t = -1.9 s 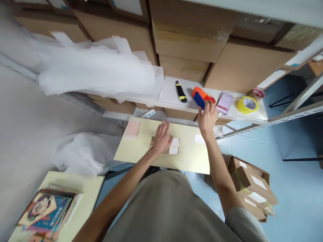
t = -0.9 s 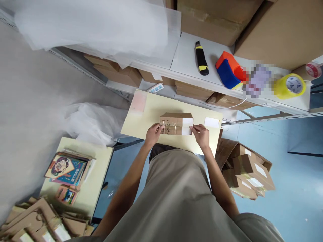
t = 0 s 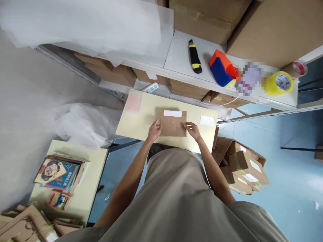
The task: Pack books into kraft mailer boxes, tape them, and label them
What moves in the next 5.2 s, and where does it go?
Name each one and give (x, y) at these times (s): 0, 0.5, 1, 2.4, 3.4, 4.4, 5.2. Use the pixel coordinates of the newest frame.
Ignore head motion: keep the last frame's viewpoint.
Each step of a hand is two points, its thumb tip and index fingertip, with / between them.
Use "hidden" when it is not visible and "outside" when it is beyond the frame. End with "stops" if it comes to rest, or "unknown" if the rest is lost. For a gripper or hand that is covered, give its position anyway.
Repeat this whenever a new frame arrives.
pink book in foam wrap: (133, 102) (133, 102) (133, 102) (129, 99) (129, 108) (176, 121) (176, 116)
left hand: (160, 126)/(160, 119) (162, 129)/(156, 119) (163, 121)/(157, 117) (129, 108)/(129, 105) (133, 114)/(135, 113) (166, 124)/(163, 122) (165, 117)/(167, 115)
right hand: (184, 125)/(185, 123) (185, 127)/(187, 125) (185, 122)/(187, 123) (132, 105)/(136, 103) (139, 117)/(138, 117) (182, 122)/(179, 120) (181, 126)/(182, 114)

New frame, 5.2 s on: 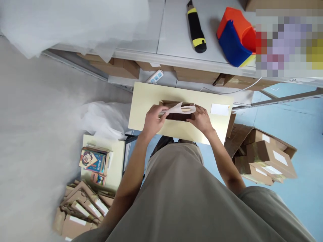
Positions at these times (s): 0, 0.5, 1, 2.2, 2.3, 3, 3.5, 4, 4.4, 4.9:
small kraft mailer box: (178, 112) (179, 112) (178, 111) (172, 112) (172, 112) (173, 111) (173, 112) (172, 112) (171, 112) (175, 111)
pink book in foam wrap: (179, 110) (182, 114) (180, 115) (171, 115) (172, 114) (174, 115) (172, 112) (172, 112) (172, 112) hidden
left hand: (166, 113)/(168, 110) (173, 114)/(179, 113) (176, 117)/(183, 116) (163, 116)/(171, 115) (166, 116)/(173, 115) (166, 118)/(174, 115) (162, 115)/(160, 105) (165, 120)/(164, 111) (166, 120)/(160, 110) (161, 111)/(161, 107)
right hand: (187, 119)/(188, 105) (185, 122)/(190, 103) (185, 122)/(190, 103) (183, 125)/(185, 103) (183, 125)/(185, 103) (182, 125)/(185, 103) (183, 122)/(189, 105) (179, 113)/(184, 104) (179, 108)/(180, 105) (187, 113)/(186, 110)

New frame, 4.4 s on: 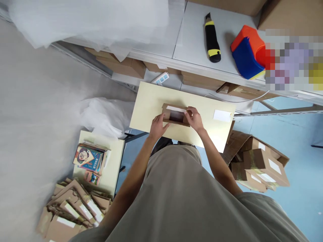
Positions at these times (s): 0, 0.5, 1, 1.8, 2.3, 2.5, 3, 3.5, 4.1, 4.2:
small kraft mailer box: (176, 115) (180, 114) (191, 123) stops
orange and blue tape dispenser: (250, 53) (250, 53) (250, 53) (250, 53) (253, 48) (247, 58) (200, 119) (191, 129) (187, 134) (186, 134)
left hand: (171, 122)/(165, 111) (167, 113)/(167, 109) (177, 121)/(177, 119) (214, 82)/(219, 77) (217, 86)/(225, 83) (209, 102)/(213, 98) (192, 132)/(191, 129) (178, 127)/(180, 122) (177, 125)/(177, 126) (176, 126)/(176, 128)
right hand: (185, 111)/(186, 109) (192, 117)/(191, 114) (204, 124)/(203, 122) (244, 71)/(245, 64) (245, 57)/(252, 46) (240, 71)/(250, 56) (198, 129)/(198, 123) (186, 139)/(188, 132) (186, 138)/(193, 138) (184, 136)/(194, 138)

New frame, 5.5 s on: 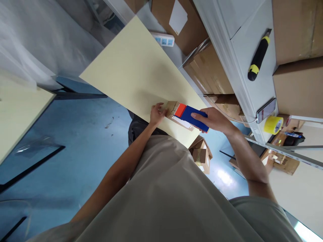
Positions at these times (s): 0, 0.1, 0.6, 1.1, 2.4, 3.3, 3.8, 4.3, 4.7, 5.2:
small kraft mailer box: (181, 117) (180, 118) (185, 120) (188, 119) (188, 121) (186, 121) (184, 121) (184, 120) (183, 120) (181, 106)
orange and blue tape dispenser: (192, 117) (192, 117) (194, 121) (195, 124) (208, 139) (199, 137) (200, 139) (200, 133) (200, 129) (196, 125)
left hand: (167, 109)/(164, 105) (166, 112)/(164, 103) (174, 117)/(180, 110) (174, 120)/(178, 111) (176, 108)/(173, 106) (177, 108)/(173, 105) (177, 109)/(173, 106) (177, 109)/(173, 107) (177, 111)/(174, 108) (164, 106)/(165, 102)
right hand: (189, 113)/(199, 125) (190, 114)/(199, 125) (190, 119)/(201, 129) (190, 123)/(198, 128) (205, 136)/(205, 143) (198, 136)/(198, 138) (199, 139)/(199, 140) unknown

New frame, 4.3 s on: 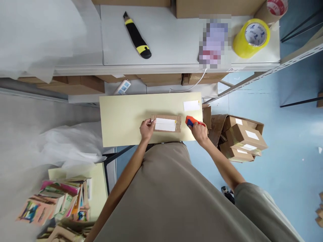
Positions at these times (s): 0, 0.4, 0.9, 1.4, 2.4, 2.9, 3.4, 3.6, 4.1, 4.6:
small kraft mailer box: (167, 123) (167, 123) (154, 116) (149, 120) stops
orange and blue tape dispenser: (188, 122) (186, 118) (175, 119) (165, 129) (164, 148) (178, 142) (185, 133) (181, 131) (181, 131) (181, 134)
left hand: (154, 120)/(152, 120) (154, 122)/(153, 121) (142, 127)/(141, 124) (134, 132)/(135, 127) (148, 149)/(147, 149) (166, 141)/(166, 141) (159, 132)/(159, 132) (156, 131)/(156, 131) (156, 129)/(155, 129) (154, 135)/(155, 135)

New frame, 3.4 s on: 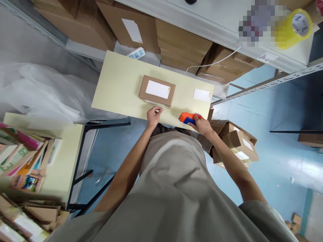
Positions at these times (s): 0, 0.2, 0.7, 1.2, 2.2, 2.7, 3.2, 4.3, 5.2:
small kraft mailer box: (157, 91) (157, 91) (157, 91) (157, 91) (157, 91) (157, 91) hidden (165, 88) (170, 98)
orange and blue tape dispenser: (189, 118) (186, 115) (185, 115) (184, 118) (182, 115) (181, 113) (182, 113) (190, 121) (172, 114)
left hand: (162, 109)/(162, 109) (159, 107)/(159, 107) (160, 105)/(159, 105) (156, 110)/(157, 111) (156, 106)/(152, 101) (158, 99)/(152, 97) unknown
right hand: (188, 123)/(194, 118) (185, 120)/(190, 114) (183, 119)/(189, 115) (181, 122)/(187, 118) (178, 118)/(184, 116) (177, 117)/(183, 116) (178, 117)/(182, 113) (187, 124)/(190, 120) (177, 116)/(173, 113)

